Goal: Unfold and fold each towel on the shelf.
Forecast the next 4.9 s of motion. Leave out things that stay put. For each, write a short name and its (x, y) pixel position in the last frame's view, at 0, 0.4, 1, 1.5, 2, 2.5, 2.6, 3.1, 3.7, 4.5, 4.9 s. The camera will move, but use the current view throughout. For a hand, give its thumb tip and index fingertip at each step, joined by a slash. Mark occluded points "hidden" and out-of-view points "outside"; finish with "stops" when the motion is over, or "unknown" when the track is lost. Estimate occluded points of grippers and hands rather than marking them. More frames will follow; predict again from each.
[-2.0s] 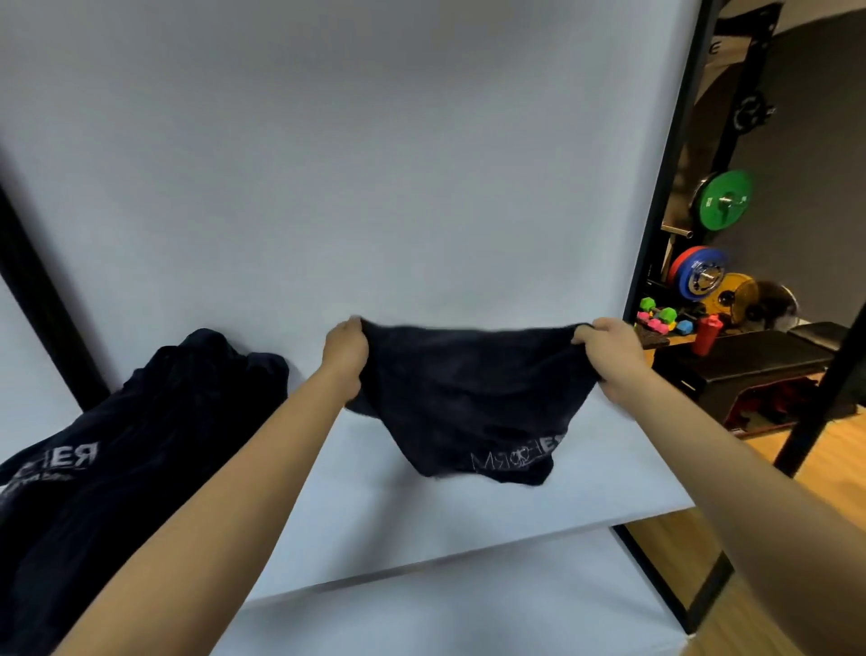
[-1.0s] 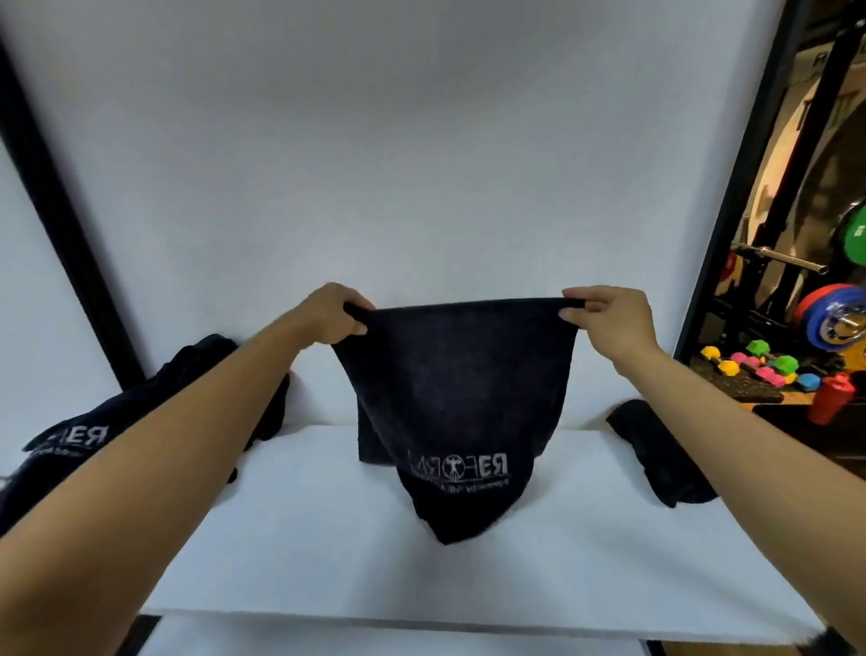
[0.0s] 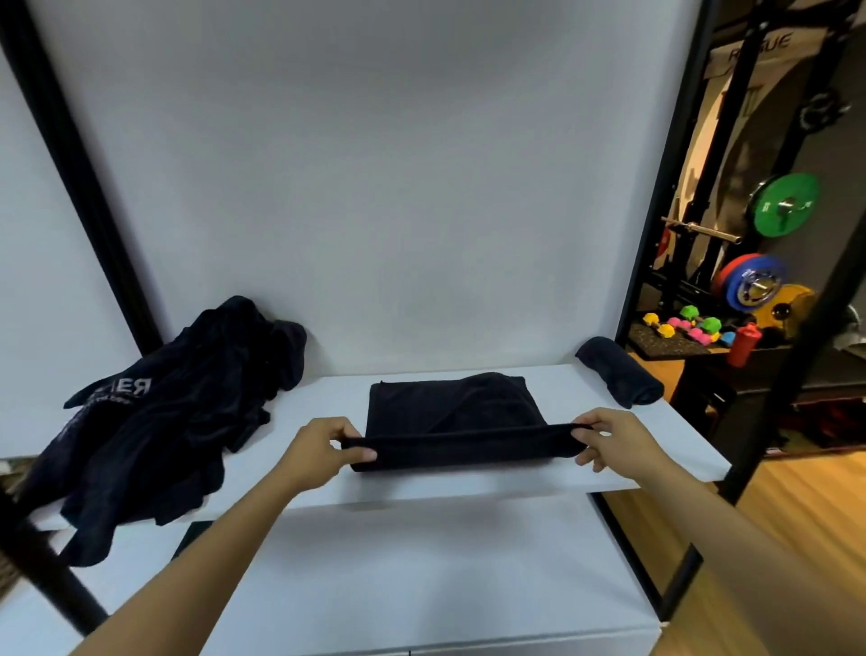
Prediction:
navy towel with white logo: (457, 426) (459, 381) (442, 409) (420, 432) (425, 445) (434, 432) (434, 432) (439, 418) (440, 398) (444, 393) (438, 389)
left hand: (374, 458)/(358, 457) (378, 364)/(360, 353) (404, 423)/(403, 429) (420, 522)/(405, 465) (401, 455)/(389, 461) (434, 465)/(427, 453) (430, 461)/(426, 463) (436, 439)/(434, 432) (434, 412)/(428, 414) (438, 414)/(436, 398) (438, 413)/(428, 396)
right hand: (580, 433)/(577, 431) (526, 345)/(530, 331) (488, 401)/(476, 386) (462, 499)/(444, 465) (485, 453)/(502, 436) (475, 461)/(474, 452) (474, 457)/(477, 445) (474, 459)/(462, 438) (457, 437)/(459, 423) (458, 414)/(462, 408) (457, 425)/(451, 390)

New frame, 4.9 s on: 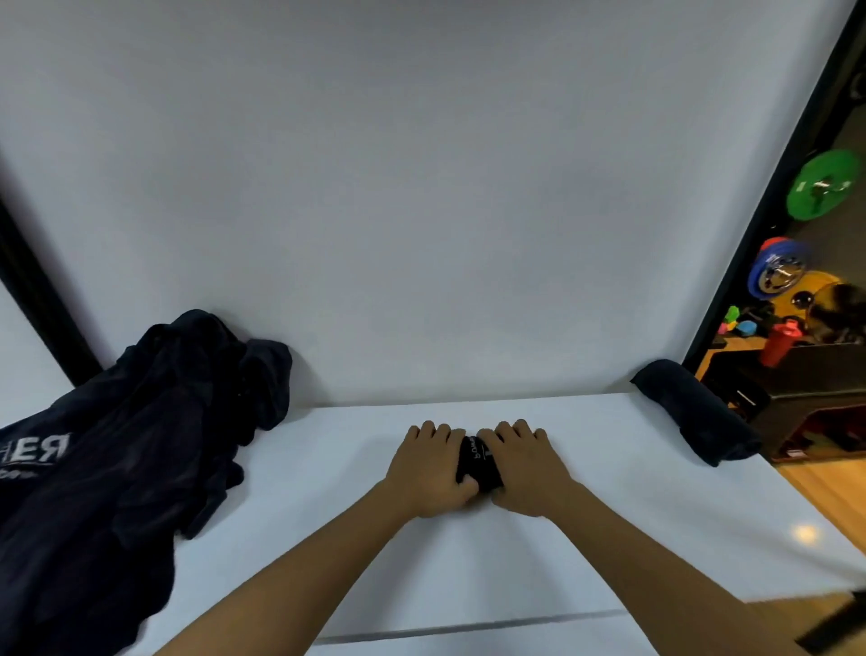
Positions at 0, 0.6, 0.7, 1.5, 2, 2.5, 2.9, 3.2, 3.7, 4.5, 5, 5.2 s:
navy towel with white logo: (478, 463) (471, 452) (477, 456) (626, 442) (643, 410) (645, 401) (642, 411) stops
navy towel with white logo: hidden hidden hidden hidden hidden hidden hidden hidden (183, 412) (442, 528) (468, 436) (467, 478)
left hand: (471, 480)/(454, 448) (451, 470)/(452, 432) (444, 473)/(452, 430) (596, 420)/(611, 414) (624, 394)/(640, 385) (603, 425)/(637, 387) (379, 462)/(380, 422) (162, 482)/(133, 443) (107, 443)/(93, 428) (453, 494)/(435, 484) (296, 361)/(295, 362) (299, 408)/(289, 394)
right hand: (493, 491)/(483, 439) (479, 482)/(489, 442) (483, 484)/(494, 443) (635, 480)/(650, 453) (644, 462)/(667, 440) (651, 449)/(679, 424) (415, 467)/(425, 433) (185, 471)/(212, 450) (228, 407)/(232, 413) (496, 462)/(498, 465) (593, 405)/(586, 404) (563, 447)/(573, 434)

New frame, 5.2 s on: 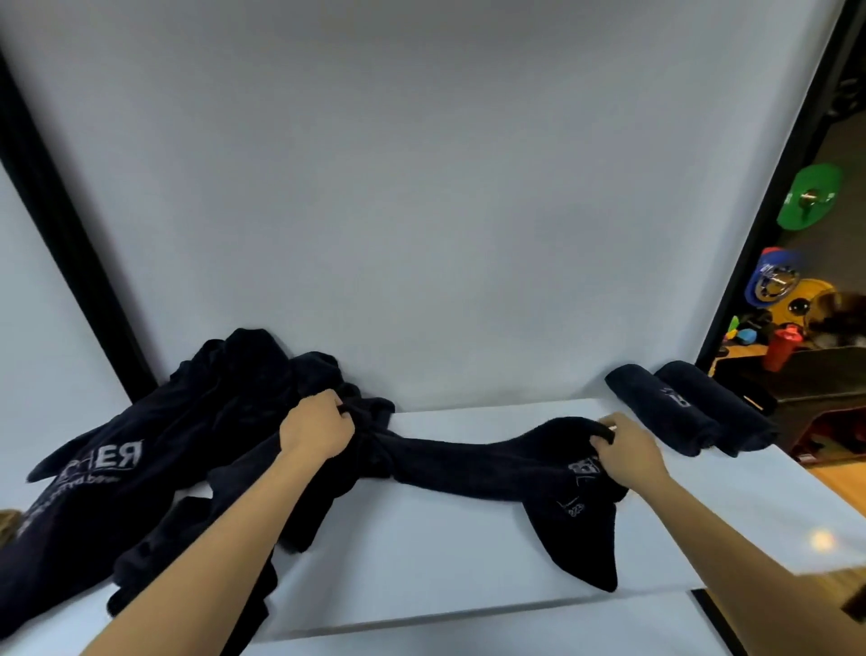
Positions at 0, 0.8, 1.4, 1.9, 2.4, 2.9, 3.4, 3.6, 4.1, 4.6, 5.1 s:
navy towel with white logo: (507, 473) (511, 471) (493, 454) (500, 476) (486, 480) (515, 509) (532, 529) (539, 512) (537, 482) (524, 476) (539, 315)
left hand: (348, 413)/(336, 401) (512, 498)/(491, 487) (462, 404)/(459, 409) (439, 465)/(423, 466) (417, 446)/(409, 447) (435, 438)/(428, 439) (433, 500)/(427, 469) (418, 451)/(436, 441) (410, 373)/(409, 330) (401, 390)/(402, 343) (393, 198)/(390, 194)
right hand: (594, 442)/(602, 430) (559, 473)/(562, 461) (547, 434)/(536, 433) (512, 489)/(541, 516) (587, 438)/(592, 439) (572, 483)/(567, 493) (614, 503)/(595, 499) (643, 452)/(629, 430) (682, 348)/(669, 310) (682, 353)/(658, 330) (707, 201)/(703, 191)

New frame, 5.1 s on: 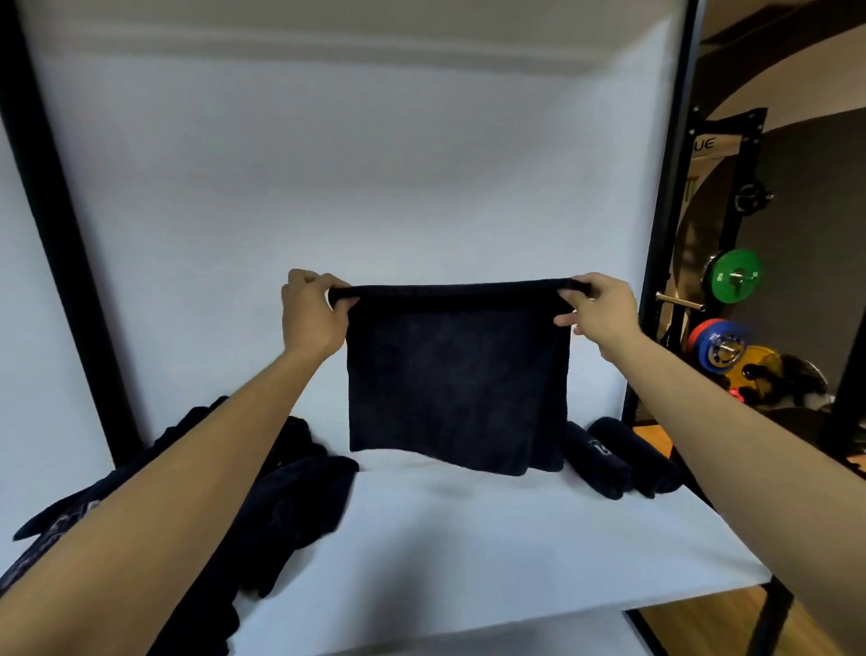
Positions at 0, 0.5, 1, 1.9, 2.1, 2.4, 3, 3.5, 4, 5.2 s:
navy towel with white logo: (457, 376) (452, 562) (457, 548) (448, 565) (446, 561) (443, 556) (448, 536) (447, 529) (453, 522) (448, 499)
left hand: (348, 294)/(347, 291) (335, 595)/(328, 592) (378, 519)/(362, 490) (416, 566)/(420, 563) (434, 632)/(437, 571) outside/(446, 586) (407, 555)/(409, 548) (441, 575)/(434, 549) (436, 540)/(438, 527) (442, 484)/(435, 494)
right hand: (566, 294)/(563, 287) (563, 560)/(554, 563) (519, 509)/(533, 490) (491, 551)/(485, 539) (495, 606)/(473, 558) outside/(482, 617) (497, 566)/(503, 563) (481, 583)/(476, 567) (479, 575)/(482, 553) (467, 508)/(462, 479)

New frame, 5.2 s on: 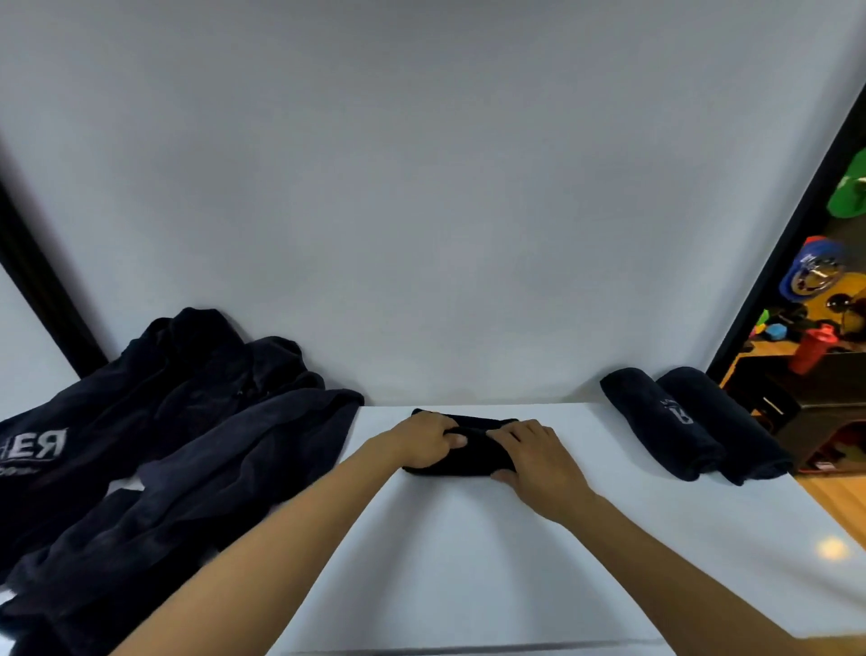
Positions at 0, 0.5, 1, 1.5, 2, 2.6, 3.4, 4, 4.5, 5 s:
navy towel with white logo: (468, 448) (483, 423) (509, 444) (561, 464) (601, 436) (629, 426) (625, 417) stops
navy towel with white logo: (216, 487) (216, 487) (216, 487) (216, 487) (216, 487) (216, 487) (216, 487) (245, 475) (273, 436) (436, 519)
left hand: (461, 438)/(452, 447) (464, 442)/(458, 413) (478, 456)/(487, 415) (541, 464)/(560, 430) (589, 435)/(601, 407) (601, 408)/(628, 383) (539, 421)/(538, 373) (199, 502)/(187, 477) (238, 359)/(227, 361) (448, 465)/(428, 461)
right hand: (491, 470)/(488, 433) (497, 405)/(499, 405) (509, 458)/(528, 452) (557, 487)/(574, 439) (594, 446)/(614, 413) (686, 412)/(707, 393) (613, 412)/(626, 380) (248, 484)/(235, 440) (353, 381)/(343, 383) (552, 447)/(552, 426)

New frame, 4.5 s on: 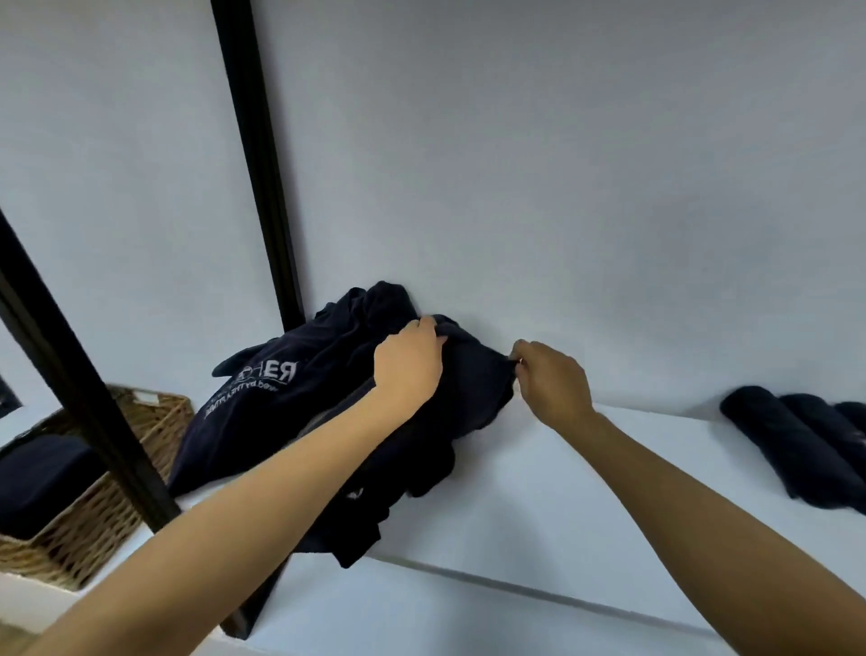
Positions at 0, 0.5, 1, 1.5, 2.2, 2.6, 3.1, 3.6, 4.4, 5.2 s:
navy towel with white logo: (440, 399) (556, 507) (558, 504) (582, 467) (595, 442) (658, 356) (630, 432) (628, 361) (631, 480) (614, 462)
left hand: (453, 324)/(437, 326) (609, 452)/(582, 447) (589, 431)/(571, 431) (560, 420)/(536, 421) (576, 344)/(551, 327) (586, 221)/(605, 206) (587, 327)/(589, 284) (591, 229)/(579, 203) (571, 496)/(566, 500) (609, 453)/(593, 419)
right hand: (537, 359)/(525, 360) (716, 457)/(713, 438) (702, 468)/(704, 480) (689, 468)/(699, 471) (782, 391)/(814, 368) outside outside outside outside (728, 466)/(727, 443)

